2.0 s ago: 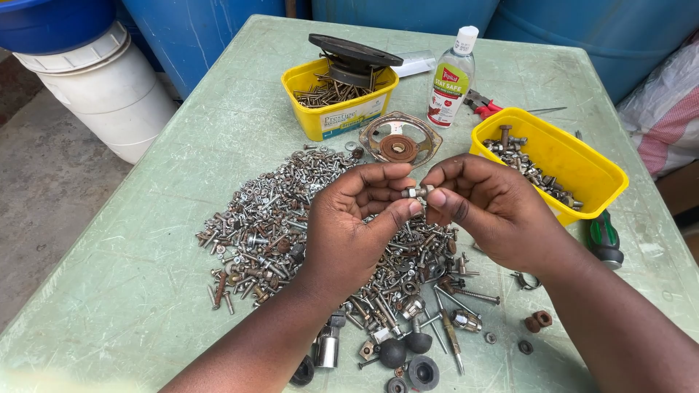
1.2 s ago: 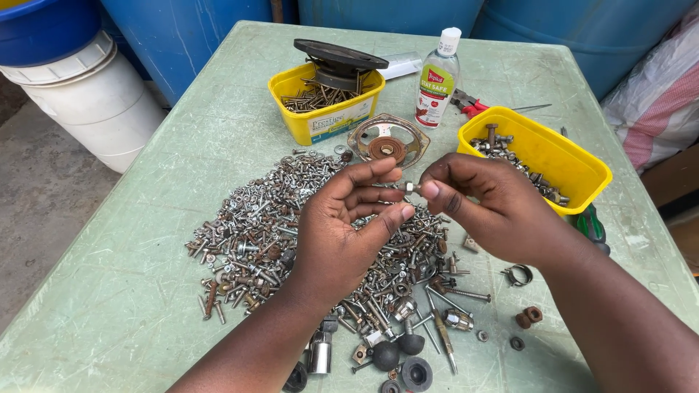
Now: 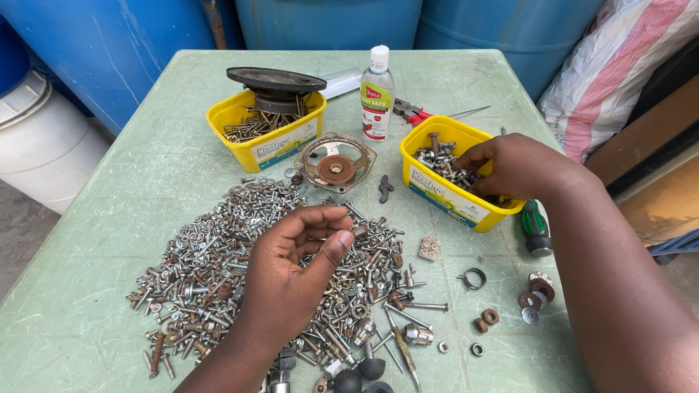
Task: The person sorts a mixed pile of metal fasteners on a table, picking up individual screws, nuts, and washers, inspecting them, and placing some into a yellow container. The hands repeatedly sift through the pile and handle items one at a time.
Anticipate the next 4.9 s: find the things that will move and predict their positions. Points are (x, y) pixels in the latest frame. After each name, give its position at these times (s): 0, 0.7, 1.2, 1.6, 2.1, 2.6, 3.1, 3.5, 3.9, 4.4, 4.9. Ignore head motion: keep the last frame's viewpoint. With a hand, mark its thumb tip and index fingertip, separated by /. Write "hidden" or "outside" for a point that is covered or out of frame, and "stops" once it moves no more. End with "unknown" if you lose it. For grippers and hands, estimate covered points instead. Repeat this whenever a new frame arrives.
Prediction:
silver bolt with washer head: hidden hidden hidden hidden (483, 154) (478, 146) (404, 182) (383, 222) (383, 235) (377, 232) (374, 236)
left hand: (347, 237)/(347, 213) (347, 239)/(347, 216) (349, 240)/(351, 218) (347, 240)/(349, 216) (347, 240)/(347, 216) (347, 240)/(347, 214) (360, 236)/(364, 212) (368, 231)/(380, 222) (378, 243)/(387, 230) (383, 243)/(376, 221) (375, 243)/(374, 226)
right hand: (475, 190)/(453, 168) (481, 185)/(466, 180) (460, 193)/(423, 169) (468, 170)/(462, 167) (487, 167)/(464, 153) (486, 143)/(460, 135) (414, 184)/(386, 177) (399, 284)/(366, 233) (400, 291)/(368, 245) (445, 337)/(449, 323) (462, 330)/(464, 330)

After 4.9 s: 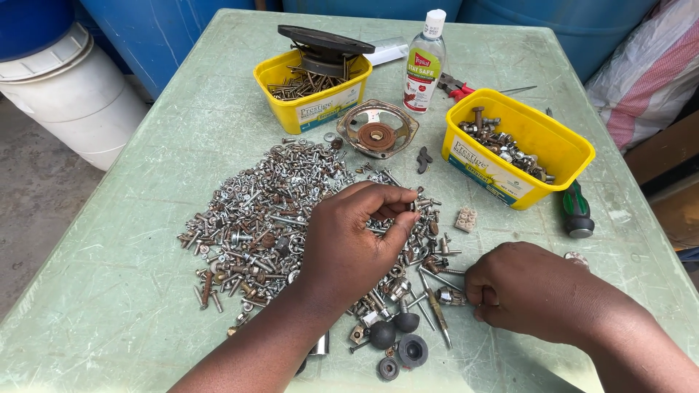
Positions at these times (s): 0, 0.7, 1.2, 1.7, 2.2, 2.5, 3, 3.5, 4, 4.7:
silver bolt with washer head: (414, 206) (445, 228) (447, 236) (442, 217) (439, 218) (441, 219) (441, 220) (446, 233) (444, 225) (439, 225)
left hand: (414, 213)/(416, 196) (446, 243)/(439, 221) (450, 246)/(443, 228) (437, 229)/(434, 213) (436, 228)/(434, 212) (438, 232)/(435, 213) (438, 232)/(434, 212) (445, 243)/(439, 232) (438, 236)/(440, 214) (435, 225)/(444, 208)
right hand: (487, 312)/(489, 312) (460, 240)/(465, 222) (466, 223)/(453, 222) (466, 223)/(452, 203) (459, 228)/(450, 192) (482, 213)/(451, 242) (454, 234)/(452, 212) (460, 243)/(449, 234) (454, 236)/(446, 228) (445, 236)/(451, 236)

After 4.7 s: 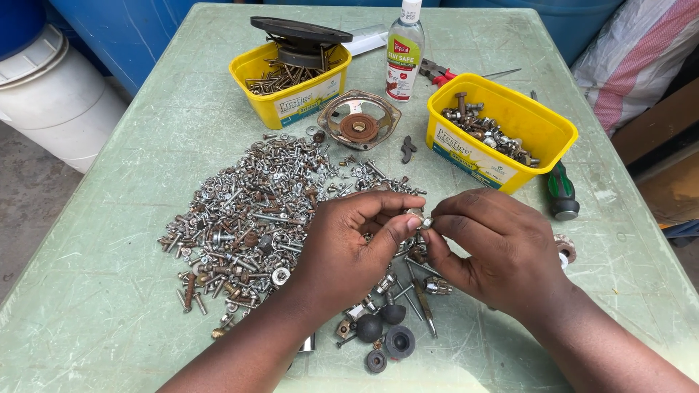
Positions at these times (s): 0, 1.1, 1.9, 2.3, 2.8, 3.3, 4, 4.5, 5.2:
silver bolt with washer head: (419, 219) (425, 222) (422, 238) (420, 233) (414, 229) (415, 223) (419, 227) (417, 230) (540, 129)
small silver hex nut: (427, 223) (435, 225) (431, 234) (432, 232) (427, 227) (421, 223) (424, 227) (422, 230) (548, 130)
left hand: (415, 220)/(424, 201) (417, 232)/(426, 192) (415, 247)/(383, 262) (424, 243)/(401, 258) (413, 233)/(392, 252) (410, 222)/(395, 252) (412, 225)/(398, 256) (412, 225)/(391, 258) (420, 227)/(393, 241)
right hand: (425, 231)/(432, 230) (438, 220)/(447, 251) (431, 236)/(436, 244) (432, 238)/(432, 240) (428, 227)/(426, 254) (422, 235)/(418, 221) (423, 237)/(428, 223) (422, 241)/(424, 229) (556, 133)/(563, 129)

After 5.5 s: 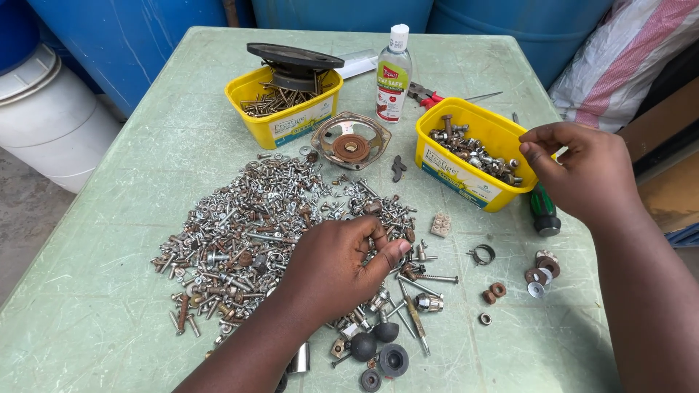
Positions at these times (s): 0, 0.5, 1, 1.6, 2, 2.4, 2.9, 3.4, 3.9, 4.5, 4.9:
dark threaded bolt with flanged head: hidden hidden hidden hidden hidden hidden hidden (482, 118) (454, 144) (392, 188) (416, 203)
left hand: (405, 248)/(381, 255) (408, 239)/(375, 264) (422, 259)/(396, 269) (427, 269)/(401, 274) (427, 272)/(402, 276) (424, 269)/(401, 275) (420, 264)/(396, 267) (418, 265)/(394, 267) (399, 232)/(400, 216) (392, 199)/(385, 159) (410, 213)/(414, 190)
right hand: (526, 145)/(525, 141) (515, 146)/(490, 122) (471, 162)/(463, 148) (470, 164)/(442, 144) (464, 166)/(437, 144) (458, 161)/(448, 150) (462, 163)/(444, 149) (482, 124)/(475, 121) (467, 137)/(457, 127) (397, 185)/(399, 181) (509, 297)/(489, 274)

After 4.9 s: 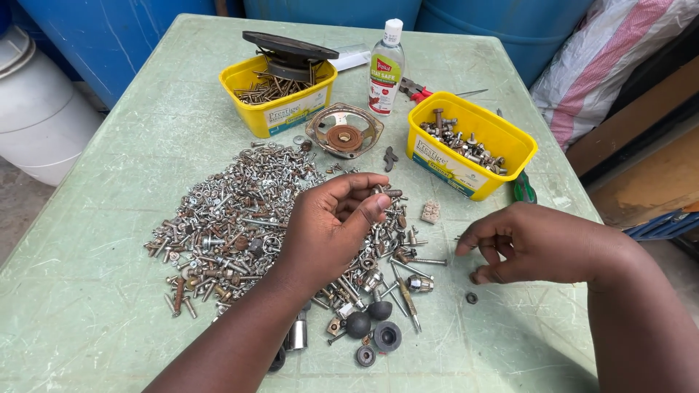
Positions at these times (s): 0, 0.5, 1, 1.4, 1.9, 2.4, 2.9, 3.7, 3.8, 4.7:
dark threaded bolt with flanged head: (389, 193) (403, 198) (411, 208) (412, 216) (409, 215) (409, 209) (411, 212) (410, 219) stops
thick rusty nut: (475, 277) (453, 244) (428, 207) (421, 209) (420, 213) (421, 208) (423, 208) (460, 257) stops
rusty round nut: (476, 267) (476, 267) (476, 267) (476, 267) (476, 267) (476, 267) (476, 267) (481, 265) (467, 251) (421, 221)
left hand: (383, 202)/(388, 182) (399, 211)/(400, 184) (406, 217)/(410, 190) (418, 229)/(414, 210) (412, 227)/(413, 207) (406, 220)/(411, 202) (409, 222)/(412, 206) (409, 229)/(404, 210) (408, 231)/(408, 212) (416, 231)/(414, 213)
right hand: (475, 282)/(459, 261) (464, 264)/(462, 260) (425, 221)/(423, 207) (422, 221)/(422, 198) (426, 217)/(409, 209) (419, 228)/(415, 198) (423, 224)/(421, 206) (490, 272)/(487, 262) (472, 262)/(464, 261) (430, 224)/(426, 231)

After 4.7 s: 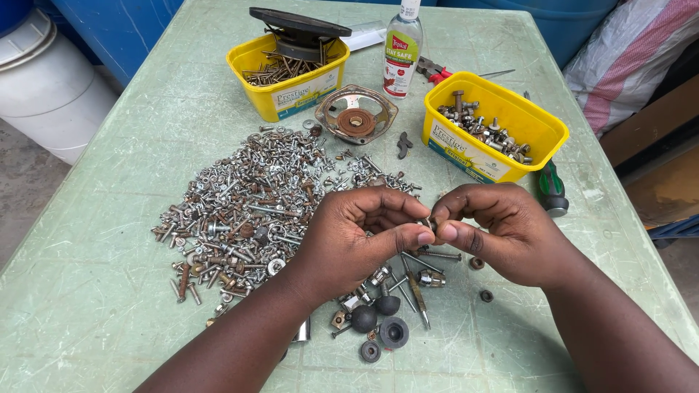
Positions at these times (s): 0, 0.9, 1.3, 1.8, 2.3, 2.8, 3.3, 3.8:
dark threaded bolt with flanged head: (426, 223) (372, 160) (341, 144) (196, 132) (73, 121) (23, 114) (20, 118) (49, 116)
rusty round nut: (434, 224) (507, 264) (499, 272) hidden hidden hidden hidden hidden
left hand: (428, 235)/(427, 216) (359, 159)/(360, 146) (333, 143)/(330, 129) (182, 121)/(191, 113) (17, 102)/(49, 104) outside outside outside/(27, 97)
right hand: (443, 229)/(439, 235) (516, 267)/(514, 264) (462, 240)/(465, 239) (412, 228)/(413, 217) (353, 224)/(357, 206) (203, 197)/(174, 199) (208, 229)/(178, 218) (260, 166)/(241, 154)

